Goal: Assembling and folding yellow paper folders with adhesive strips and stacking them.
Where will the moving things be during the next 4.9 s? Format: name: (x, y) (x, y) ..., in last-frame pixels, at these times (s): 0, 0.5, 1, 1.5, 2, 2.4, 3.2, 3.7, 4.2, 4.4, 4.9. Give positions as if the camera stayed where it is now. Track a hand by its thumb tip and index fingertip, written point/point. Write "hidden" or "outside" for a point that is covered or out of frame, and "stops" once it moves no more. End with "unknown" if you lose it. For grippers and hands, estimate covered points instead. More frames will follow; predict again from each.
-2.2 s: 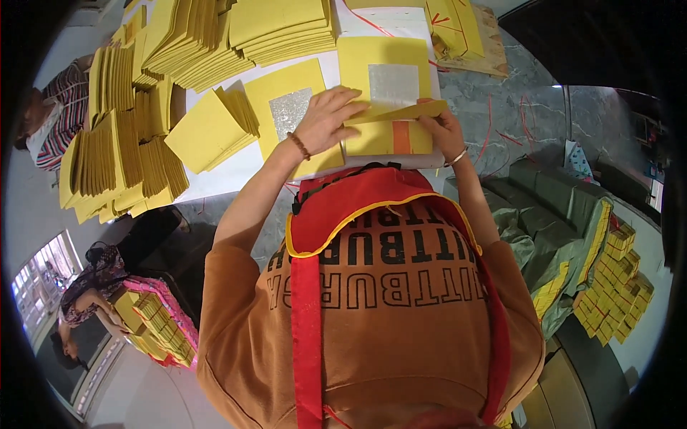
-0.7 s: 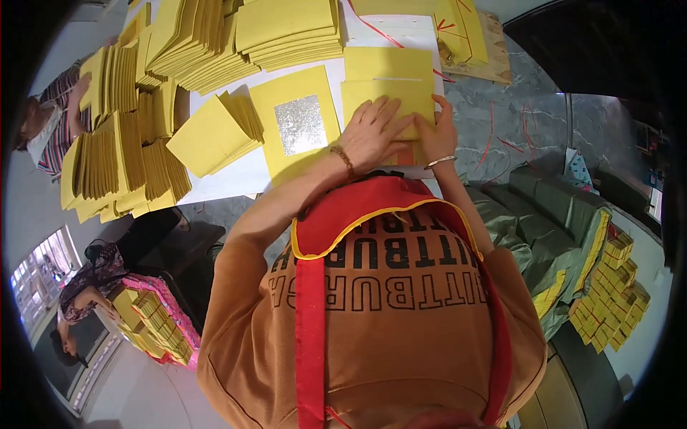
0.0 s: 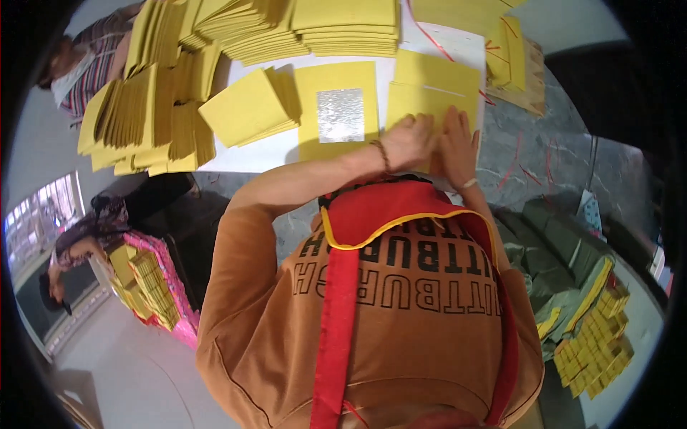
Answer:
yellow paper with foil square: (427, 116) (283, 96) (254, 110) (243, 104) stops
left hand: (426, 152)/(435, 127) (279, 113)/(283, 91) (262, 129)/(261, 106) (322, 134)/(328, 99) (414, 160)/(418, 152) (414, 144)/(413, 141) (410, 139)/(409, 141) (399, 143)/(414, 119) (395, 142)/(393, 138) (397, 118)/(385, 125) (399, 104)/(384, 115)
right hand: (441, 137)/(451, 112) (504, 127)/(494, 111) (479, 124)/(477, 113) (453, 137)/(452, 129) (466, 133)/(454, 131) (477, 129)/(454, 130) (474, 128)/(455, 128) (455, 139)/(456, 127) (456, 158)/(456, 149) (456, 130)/(459, 127) (456, 124)/(467, 111)

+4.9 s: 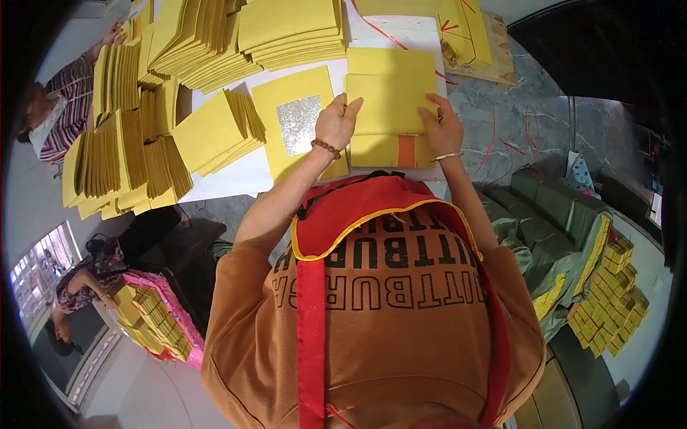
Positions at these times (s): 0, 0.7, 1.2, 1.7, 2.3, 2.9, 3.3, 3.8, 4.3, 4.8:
yellow paper with foil square: (392, 105) (390, 105) (390, 107) (291, 86) (222, 124) (214, 126) (206, 128) stops
left hand: (360, 103)/(348, 116) (398, 135)/(402, 106) (387, 136)/(397, 110) (271, 119)/(273, 89) (225, 152)/(221, 125) (226, 159)/(214, 120) (369, 159)/(383, 130) (377, 143)/(374, 140) (370, 134)/(368, 134) (355, 134)/(368, 115)
right hand: (421, 111)/(430, 97) (417, 119)/(425, 98) (402, 126)/(407, 100) (452, 116)/(452, 102) (434, 111)/(430, 101) (431, 120)/(430, 110) (425, 124)/(422, 113) (436, 110)/(425, 111) (437, 112)/(426, 111) (429, 126)/(425, 111)

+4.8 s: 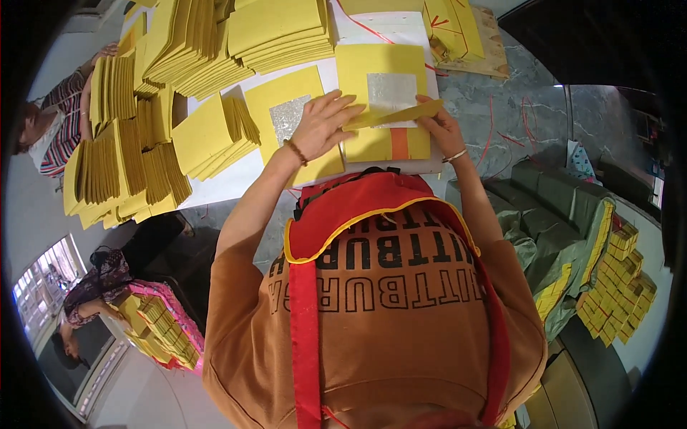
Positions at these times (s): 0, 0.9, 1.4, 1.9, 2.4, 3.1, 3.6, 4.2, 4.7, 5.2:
yellow paper with foil square: (386, 97) (382, 107) (382, 107) (382, 105) (380, 105) (209, 131) (213, 131) (198, 130) stops
left hand: (348, 130)/(360, 111) (349, 121)/(338, 127) (369, 112)/(361, 86) (389, 124)/(389, 105) (383, 131)/(389, 107) (207, 153)/(206, 127) (222, 159)/(212, 127) (351, 146)/(357, 115) (375, 140)/(373, 136) (370, 128)/(369, 126)
right hand: (423, 119)/(417, 105) (416, 111)/(427, 100) (415, 112)/(421, 101) (399, 128)/(402, 104) (411, 121)/(409, 99) (431, 109)/(423, 99) (424, 113)/(420, 103) (414, 120)/(410, 112) (428, 108)/(415, 109) (430, 112)/(416, 110)

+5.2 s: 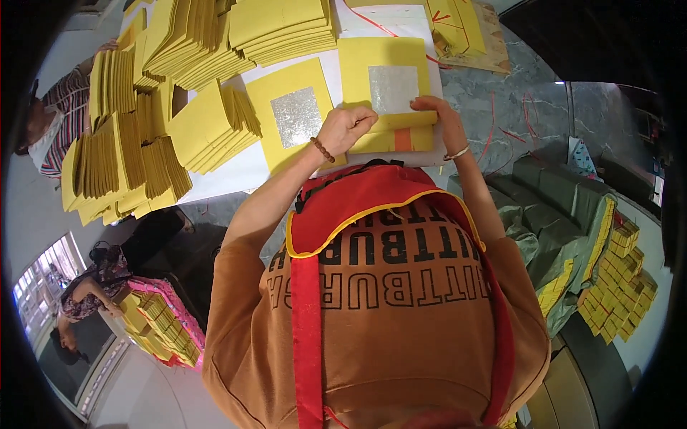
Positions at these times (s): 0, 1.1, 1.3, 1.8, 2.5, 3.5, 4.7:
yellow paper with foil square: (386, 90) (388, 96) (385, 100) (385, 98) (385, 99) (212, 121) (199, 121)
left hand: (373, 120)/(372, 118) (354, 116)/(354, 112) (356, 117)/(348, 103) (366, 110)/(355, 78) (393, 130)/(393, 99) (208, 147)/(212, 117) (335, 115)/(340, 100)
right hand: (433, 105)/(420, 103) (414, 112)/(421, 92) (412, 112)/(421, 87) (410, 110)/(417, 92) (393, 123)/(403, 95) (450, 99)/(435, 88) (425, 114)/(422, 102)

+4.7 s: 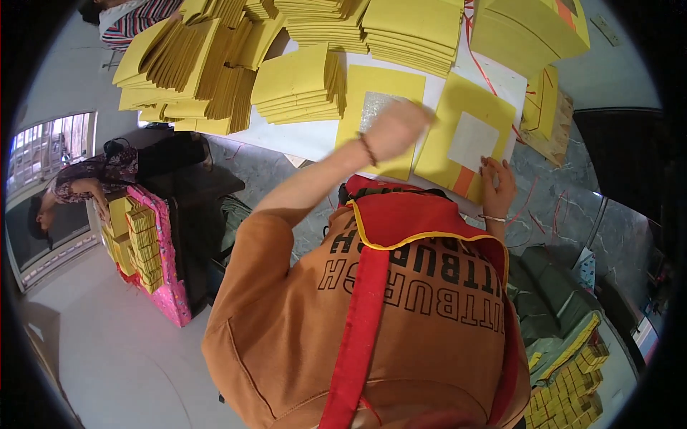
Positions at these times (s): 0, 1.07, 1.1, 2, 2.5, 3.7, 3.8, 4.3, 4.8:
yellow paper with foil square: (467, 140) (464, 135) (464, 135) (465, 135) (458, 158) (459, 145) stops
left hand: (418, 134)/(429, 123) (450, 165)/(448, 163) (449, 165)/(448, 163) (440, 166)/(447, 156) (414, 157)/(442, 161) (438, 138)/(438, 125) (453, 149)/(460, 136) (458, 168)/(473, 147) (439, 159)/(454, 147)
right hand: (485, 171)/(488, 160) (487, 165)/(486, 158) (487, 165)/(486, 158) (479, 176)/(482, 165) (479, 199)/(480, 187) (482, 166)/(494, 156) (482, 166)/(493, 157) (463, 164)/(484, 142) (449, 160)/(472, 140)

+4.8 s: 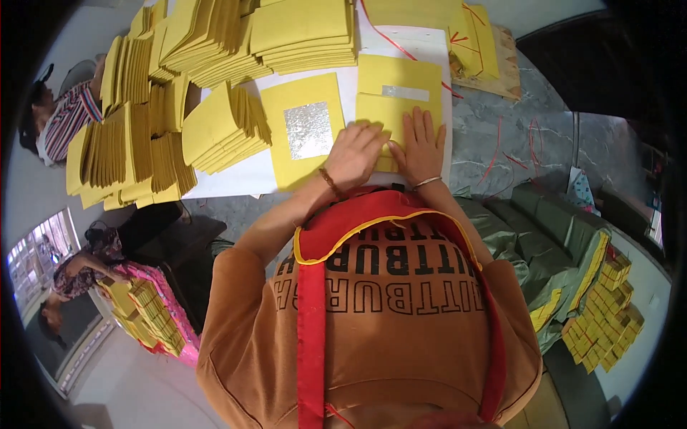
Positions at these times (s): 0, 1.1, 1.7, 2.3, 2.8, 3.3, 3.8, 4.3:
yellow paper with foil square: (398, 122) (388, 109) (222, 121) hidden hidden hidden hidden hidden
stack of folded yellow papers: (224, 129) (224, 129) (231, 133) (232, 131) (237, 137) (285, 112) (271, 102) (304, 100)
left hand: (376, 148)/(387, 131) (341, 129)/(356, 113) (213, 154)/(209, 127) (207, 137)/(219, 140) (217, 170)/(208, 137) (274, 158)/(252, 116) (279, 138)/(253, 107) (315, 141)/(278, 103)
right hand: (390, 143)/(407, 114) (448, 108)/(433, 94) (218, 121)/(242, 97) (245, 134)/(248, 96) (268, 144)/(277, 77) (306, 133)/(305, 88) (323, 123)/(319, 78) (318, 140)/(317, 70)

